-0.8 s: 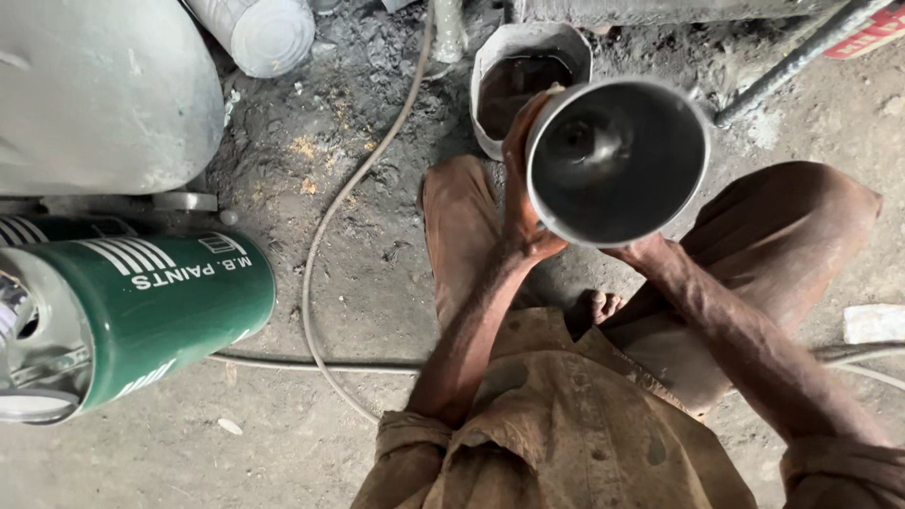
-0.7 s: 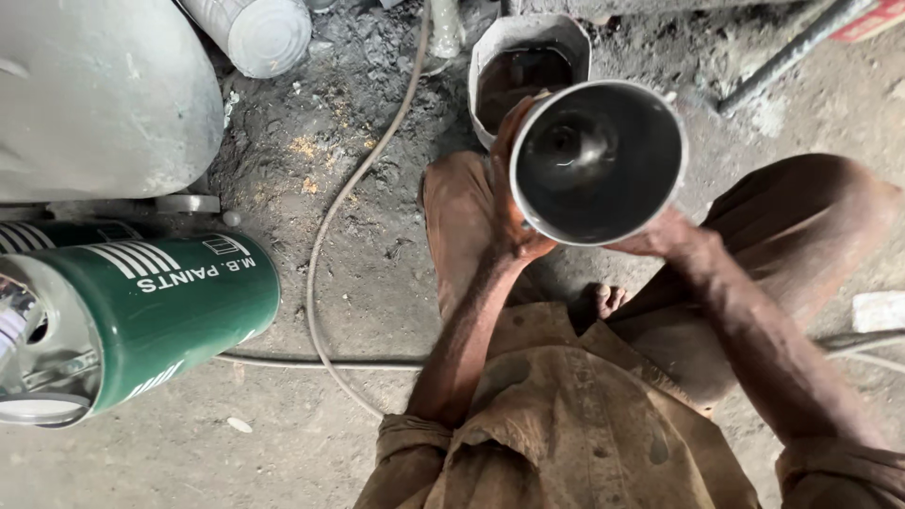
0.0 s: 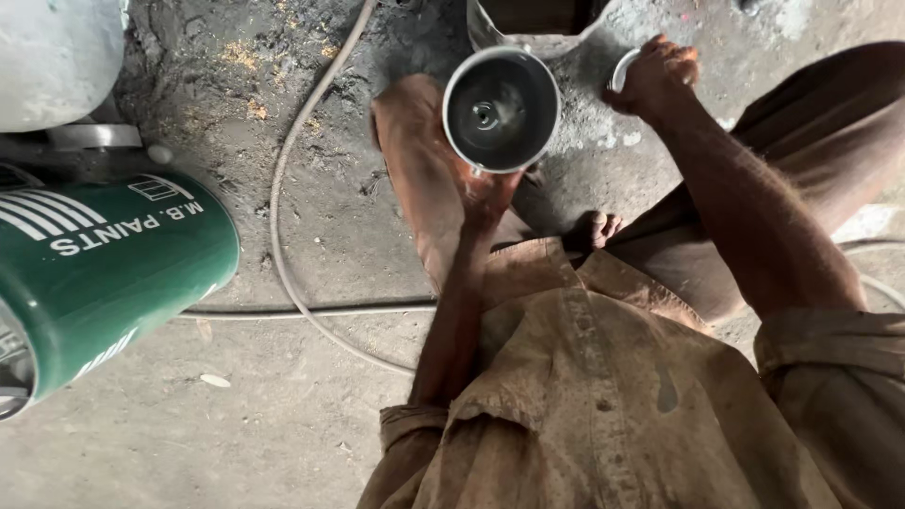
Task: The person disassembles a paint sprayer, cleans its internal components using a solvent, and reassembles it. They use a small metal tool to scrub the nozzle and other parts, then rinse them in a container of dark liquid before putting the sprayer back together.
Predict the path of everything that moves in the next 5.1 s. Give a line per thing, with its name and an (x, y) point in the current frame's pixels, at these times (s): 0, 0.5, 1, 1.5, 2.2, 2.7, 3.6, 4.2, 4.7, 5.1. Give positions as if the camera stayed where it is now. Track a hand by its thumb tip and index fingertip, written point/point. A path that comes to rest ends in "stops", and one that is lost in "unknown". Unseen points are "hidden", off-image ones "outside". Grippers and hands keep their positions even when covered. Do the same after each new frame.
metal paint sprayer cup: (501, 110) (502, 107) (520, 103) (530, 118) (522, 110) (522, 121) (485, 106) (534, 122) (478, 101) (478, 101)
round metal sprayer cup lid: (631, 72) (627, 80) (543, 97) (530, 123) (526, 103) (527, 114) (481, 93) (540, 114) (474, 80) (474, 80)
left hand: (536, 155)/(463, 103) (560, 155)/(483, 97) (588, 137)/(510, 73) (594, 138)/(518, 71) (586, 131)/(509, 80) (571, 139)/(505, 90) (522, 145)/(468, 92) (562, 144)/(482, 93) (523, 136)/(440, 114) (435, 203)/(388, 176)
right hand: (593, 94)/(663, 30) (614, 90)/(659, 33) (595, 139)/outside (561, 162)/(576, 43) (541, 154)/(551, 61) (557, 155)/(571, 59) outside (839, 77)/(884, 48) (832, 81)/(876, 50) (700, 175)/(787, 127)

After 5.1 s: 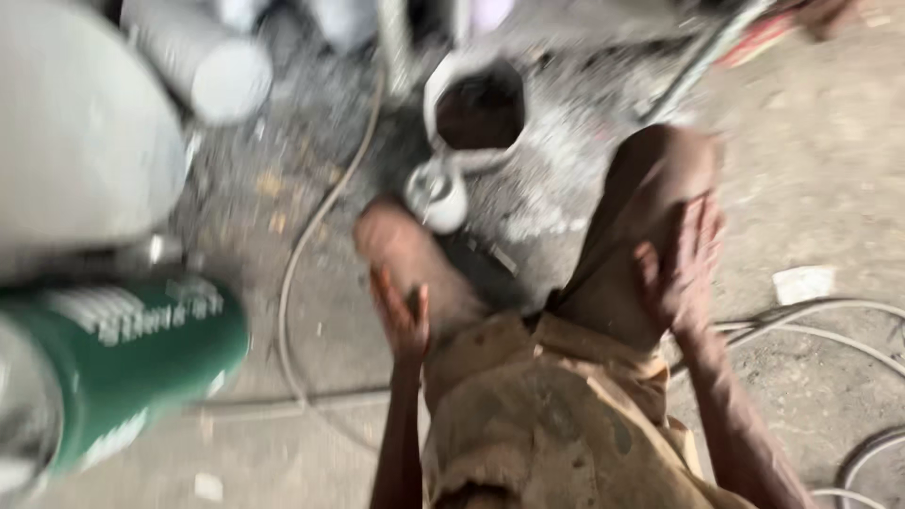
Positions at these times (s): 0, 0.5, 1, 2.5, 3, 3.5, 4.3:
left hand: (423, 287)/(381, 266) (385, 284)/(407, 274) (448, 318)/(410, 281) (394, 309)/(353, 303) (419, 390)/(386, 391) (379, 452)/(382, 442) outside
right hand: (644, 246)/(700, 202) (624, 203)/(623, 182) (629, 290)/(627, 263) unknown

